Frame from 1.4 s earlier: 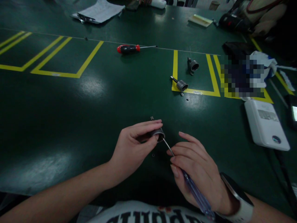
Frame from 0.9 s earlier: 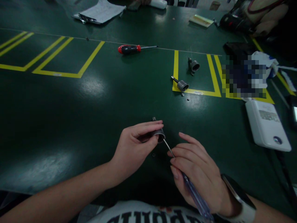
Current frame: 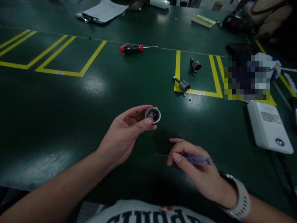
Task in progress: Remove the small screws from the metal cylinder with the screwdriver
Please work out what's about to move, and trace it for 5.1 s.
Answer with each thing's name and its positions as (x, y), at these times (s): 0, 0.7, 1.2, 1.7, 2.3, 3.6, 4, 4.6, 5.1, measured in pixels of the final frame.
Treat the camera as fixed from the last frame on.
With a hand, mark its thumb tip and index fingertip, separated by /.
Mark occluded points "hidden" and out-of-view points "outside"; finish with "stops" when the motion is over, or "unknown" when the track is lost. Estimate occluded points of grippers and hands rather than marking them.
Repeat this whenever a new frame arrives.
metal cylinder: (153, 115) (159, 128) (163, 135) (162, 135) (162, 135) (162, 136) (163, 137) (161, 134) (145, 105)
purple-handled screwdriver: (188, 159) (210, 183) (199, 175) (201, 179) (206, 156) (197, 177) (197, 179) (206, 178) (205, 134)
left hand: (154, 119)/(154, 108) (162, 132)/(160, 121) (166, 139)/(168, 128) (165, 137)/(169, 130) (164, 138)/(169, 128) (161, 137)/(164, 133) (162, 136)/(165, 134) (162, 134)/(163, 128) (154, 112)/(154, 100)
right hand: (173, 155)/(172, 165) (191, 170)/(185, 173) (185, 164)/(178, 165) (186, 167)/(178, 169) (187, 149)/(182, 151) (181, 165)/(175, 164) (181, 167)/(174, 167) (186, 167)/(181, 168) (186, 131)/(183, 128)

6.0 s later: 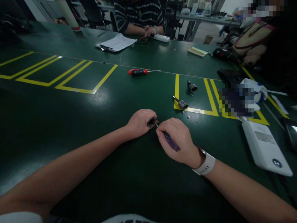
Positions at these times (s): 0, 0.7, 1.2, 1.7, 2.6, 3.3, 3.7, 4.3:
purple-handled screwdriver: (168, 138) (171, 137) (177, 131) (177, 129) (174, 124) (174, 125) (171, 131) (171, 135)
right hand: (160, 133)/(158, 135) (163, 131)/(161, 136) (167, 126)/(165, 131) (165, 126)/(164, 132) (167, 121)/(165, 125) (167, 121)/(167, 125) (161, 127)/(159, 130) (162, 133)/(158, 136)

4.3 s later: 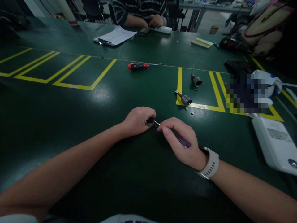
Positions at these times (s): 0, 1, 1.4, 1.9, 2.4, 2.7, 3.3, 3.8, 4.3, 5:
purple-handled screwdriver: (173, 133) (177, 124) (178, 123) (176, 127) (177, 132) (177, 125) (178, 125) (179, 124) (180, 126) (181, 125)
tiny metal washer: hidden (152, 125) (154, 126) (157, 136) stops
right hand: (163, 131)/(159, 134) (170, 118)/(166, 124) (173, 118)/(170, 124) (168, 122)/(164, 129) (167, 126)/(162, 133) (169, 120)/(164, 127) (169, 120)/(165, 127) (173, 118)/(171, 125) (175, 117)/(173, 127) (175, 116)/(173, 126)

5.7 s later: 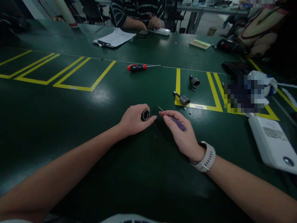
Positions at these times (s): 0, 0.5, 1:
metal cylinder: (146, 115) (151, 125) (136, 106)
purple-handled screwdriver: (173, 120) (172, 121) (147, 158)
left hand: (155, 117)/(148, 118) (158, 126)/(159, 124) (136, 89)/(142, 106)
right hand: (165, 118)/(161, 114) (163, 119)/(159, 116) (143, 167)/(137, 155)

